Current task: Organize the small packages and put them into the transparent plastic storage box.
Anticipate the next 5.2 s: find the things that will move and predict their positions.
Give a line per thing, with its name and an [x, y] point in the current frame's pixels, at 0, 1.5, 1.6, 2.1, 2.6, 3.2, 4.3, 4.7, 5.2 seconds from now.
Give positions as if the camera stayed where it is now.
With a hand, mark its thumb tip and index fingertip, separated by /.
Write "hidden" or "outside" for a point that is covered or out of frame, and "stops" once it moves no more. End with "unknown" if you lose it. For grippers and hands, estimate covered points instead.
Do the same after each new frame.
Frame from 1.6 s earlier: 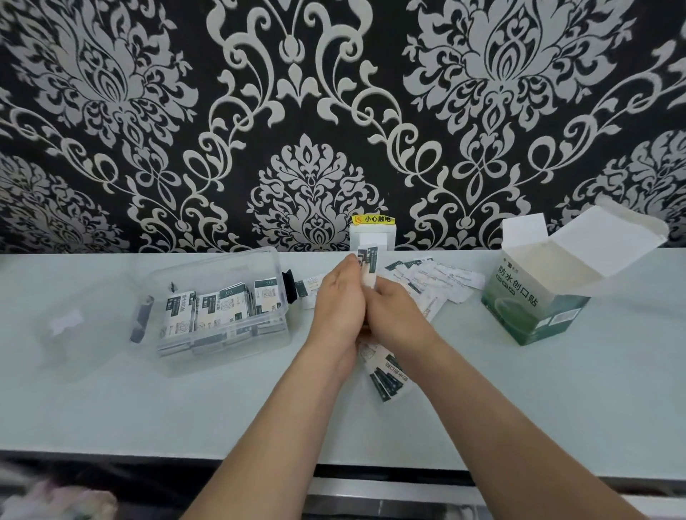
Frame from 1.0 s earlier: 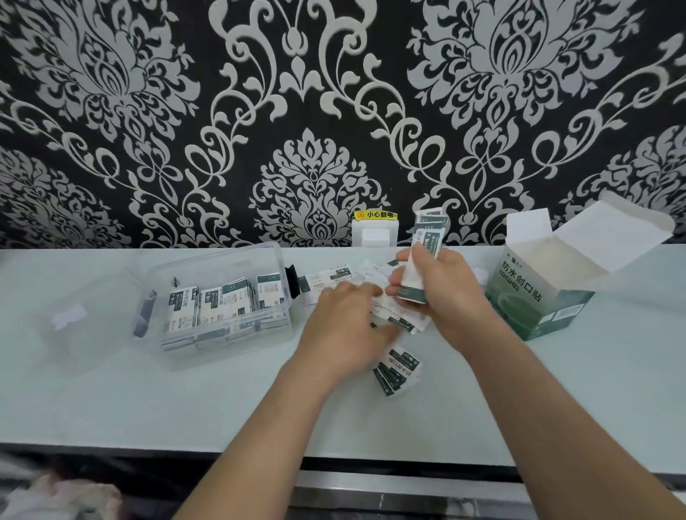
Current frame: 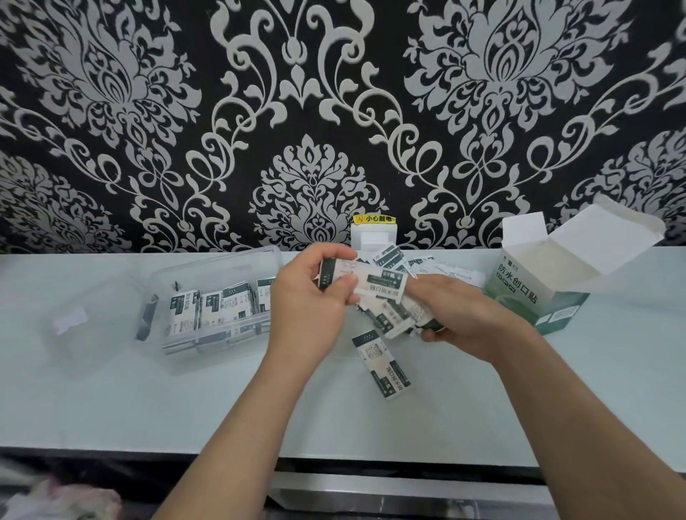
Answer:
stack of green and white bandage packets: [367, 280] [366, 281] [364, 278] [364, 282] [348, 273] [230, 288] [211, 304] [218, 312] [222, 318]
left hand: [349, 276]/[358, 257] [341, 250]/[361, 248] [341, 248]/[357, 263] [337, 228]/[341, 269] [325, 260]/[321, 264] [210, 262]/[201, 262] [187, 319]/[194, 319] [204, 311]/[224, 292] [192, 314]/[232, 306]
right hand: [393, 276]/[379, 299] [372, 257]/[369, 270] [377, 258]/[378, 265] [385, 237]/[373, 266] [379, 225]/[364, 260] [225, 287]/[221, 273] [216, 299]/[215, 295] [230, 295]/[224, 297] [239, 311]/[223, 313]

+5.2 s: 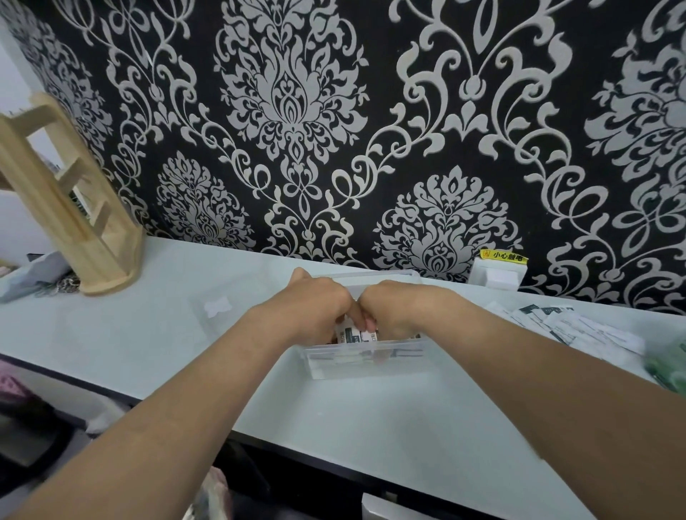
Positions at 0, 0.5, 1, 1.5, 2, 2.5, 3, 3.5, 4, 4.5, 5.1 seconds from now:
stack of green and white bandage packets: [356, 332] [365, 326] [374, 319] stops
stack of green and white bandage packets: hidden hidden hidden hidden [571, 342] [596, 312] [575, 303] [611, 347] [592, 364] [638, 318] [635, 323]
left hand: [335, 324]/[369, 322] [393, 268]/[420, 269] [545, 353]/[520, 309] [551, 378]/[513, 335] [527, 353]/[535, 346] [543, 302]/[542, 291] [569, 338]/[593, 321] [545, 360]/[550, 360] [565, 338]/[565, 345] outside/[672, 387] [641, 404]/[664, 410]
right hand: [378, 329]/[364, 328] [424, 257]/[433, 264] [550, 329]/[576, 299] [536, 364]/[520, 327] [590, 339]/[572, 350] [601, 309]/[582, 303] [572, 305]/[543, 302] [618, 340]/[597, 326] [572, 339]/[550, 360] [636, 324]/[648, 344] [645, 335]/[620, 345]

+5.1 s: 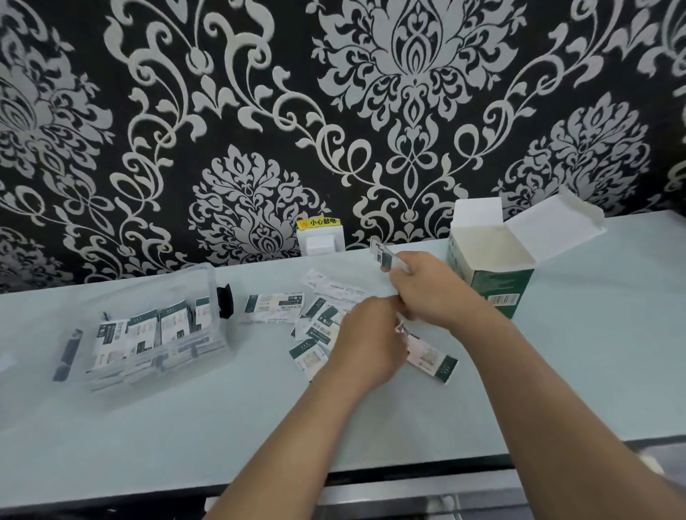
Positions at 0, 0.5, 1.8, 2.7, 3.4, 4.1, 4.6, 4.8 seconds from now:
stack of green and white bandage packets: [390, 258] [350, 302] [367, 271] [292, 274] [219, 301] [147, 293] [180, 316] [180, 317]
left hand: [404, 327]/[412, 327] [337, 274]/[337, 246] [356, 330]/[344, 299] [249, 292]/[261, 289] [202, 292]/[184, 242] [138, 279]/[133, 278] [172, 315]/[176, 306] [162, 307]/[170, 291]
right hand: [397, 266]/[385, 281] [336, 275]/[329, 304] [374, 272]/[363, 273] [288, 280]/[273, 273] [209, 278]/[194, 301] [209, 269]/[197, 271] [214, 287]/[196, 289] [202, 287]/[184, 284]

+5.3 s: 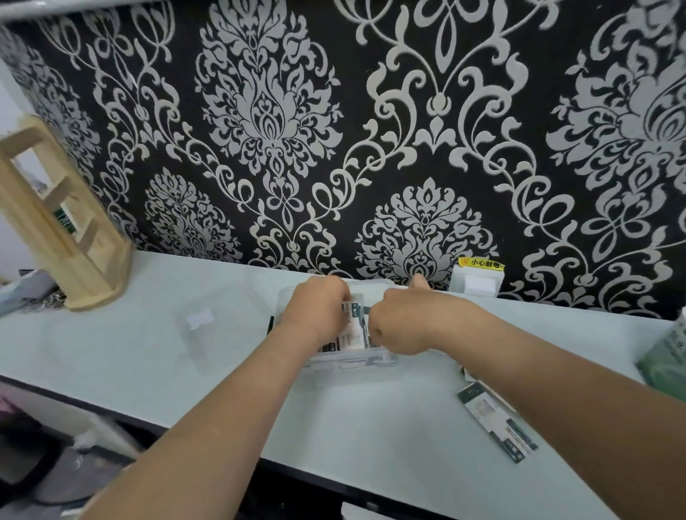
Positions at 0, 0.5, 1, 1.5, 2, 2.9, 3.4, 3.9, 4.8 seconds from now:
stack of green and white bandage packets: [353, 326] [376, 331] stops
stack of green and white bandage packets: hidden hidden hidden [512, 376] [498, 373] [513, 354] [536, 361] [559, 334] [590, 340]
left hand: [336, 304]/[348, 303] [353, 308]/[375, 312] [523, 396]/[507, 355] [496, 376]/[508, 339] [473, 350]/[495, 312] [502, 342]/[493, 325] [489, 390]/[481, 334] [470, 358]/[486, 312] [516, 388]/[509, 338]
right hand: [391, 320]/[397, 337] [389, 286]/[372, 300] [516, 368]/[499, 332] [535, 363]/[519, 336] [499, 394]/[493, 354] [516, 347]/[502, 348] [542, 358]/[533, 358] [561, 341]/[553, 324] [565, 319]/[555, 319]

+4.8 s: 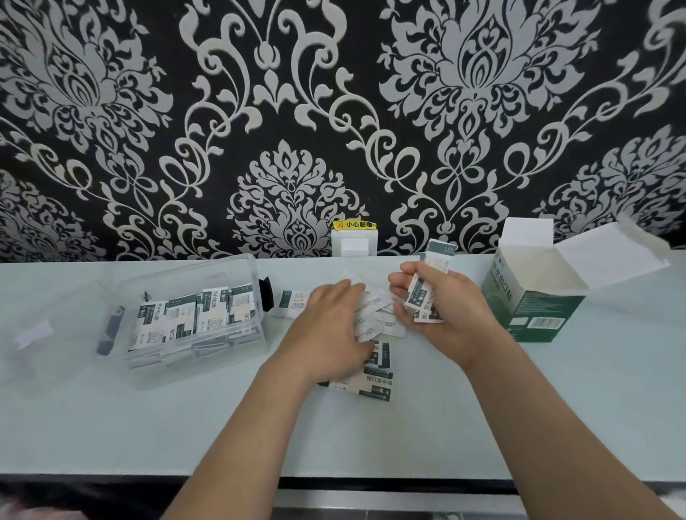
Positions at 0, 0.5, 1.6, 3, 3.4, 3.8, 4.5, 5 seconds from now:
stack of green and white bandage packets: [428, 281] [427, 295] [376, 296] [418, 302] [420, 301] [403, 306] [399, 311] [382, 273]
left hand: [373, 338]/[369, 292] [342, 304]/[356, 302] [395, 343]/[404, 258] [397, 333]/[385, 314] [386, 338]/[384, 333] [385, 335]/[388, 315] [377, 345]/[373, 321] [366, 280]/[374, 263]
right hand: [408, 266]/[399, 267] [411, 291]/[401, 283] [369, 301]/[350, 313] [419, 317]/[412, 316] [425, 313]/[412, 314] [406, 318]/[404, 318] [401, 331]/[412, 325] [374, 267]/[346, 285]

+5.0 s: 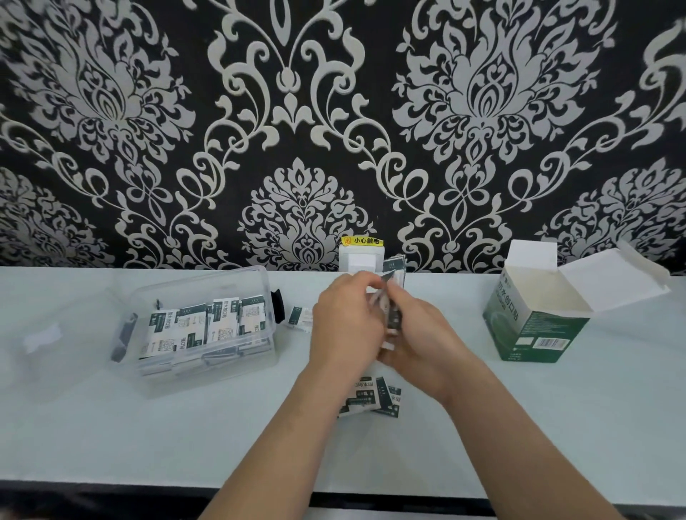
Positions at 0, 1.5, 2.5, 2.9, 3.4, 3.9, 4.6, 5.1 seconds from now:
stack of green and white bandage packets: [392, 289] [303, 271] [254, 317] [241, 318] [224, 320] stops
small bunch of green and white bandage packets: [370, 398] [370, 398] [370, 398] [370, 398] [370, 384] [376, 387] stops
green and white bandage packet: [301, 317] [301, 317] [301, 317] [301, 317] [301, 317] [296, 317] [379, 330] [395, 301]
left hand: [376, 296]/[384, 279] [310, 272]/[316, 271] [245, 305]/[233, 294] [265, 301]/[272, 301] [349, 384]/[354, 357] [364, 323]/[358, 292] [358, 340]/[361, 300] [341, 343]/[357, 307]
right hand: [384, 283]/[357, 300] [319, 277]/[298, 269] [288, 308]/[275, 299] [330, 414]/[322, 363] [364, 390]/[369, 369] [378, 312]/[398, 293] [385, 325]/[391, 301] [407, 302]/[409, 318]

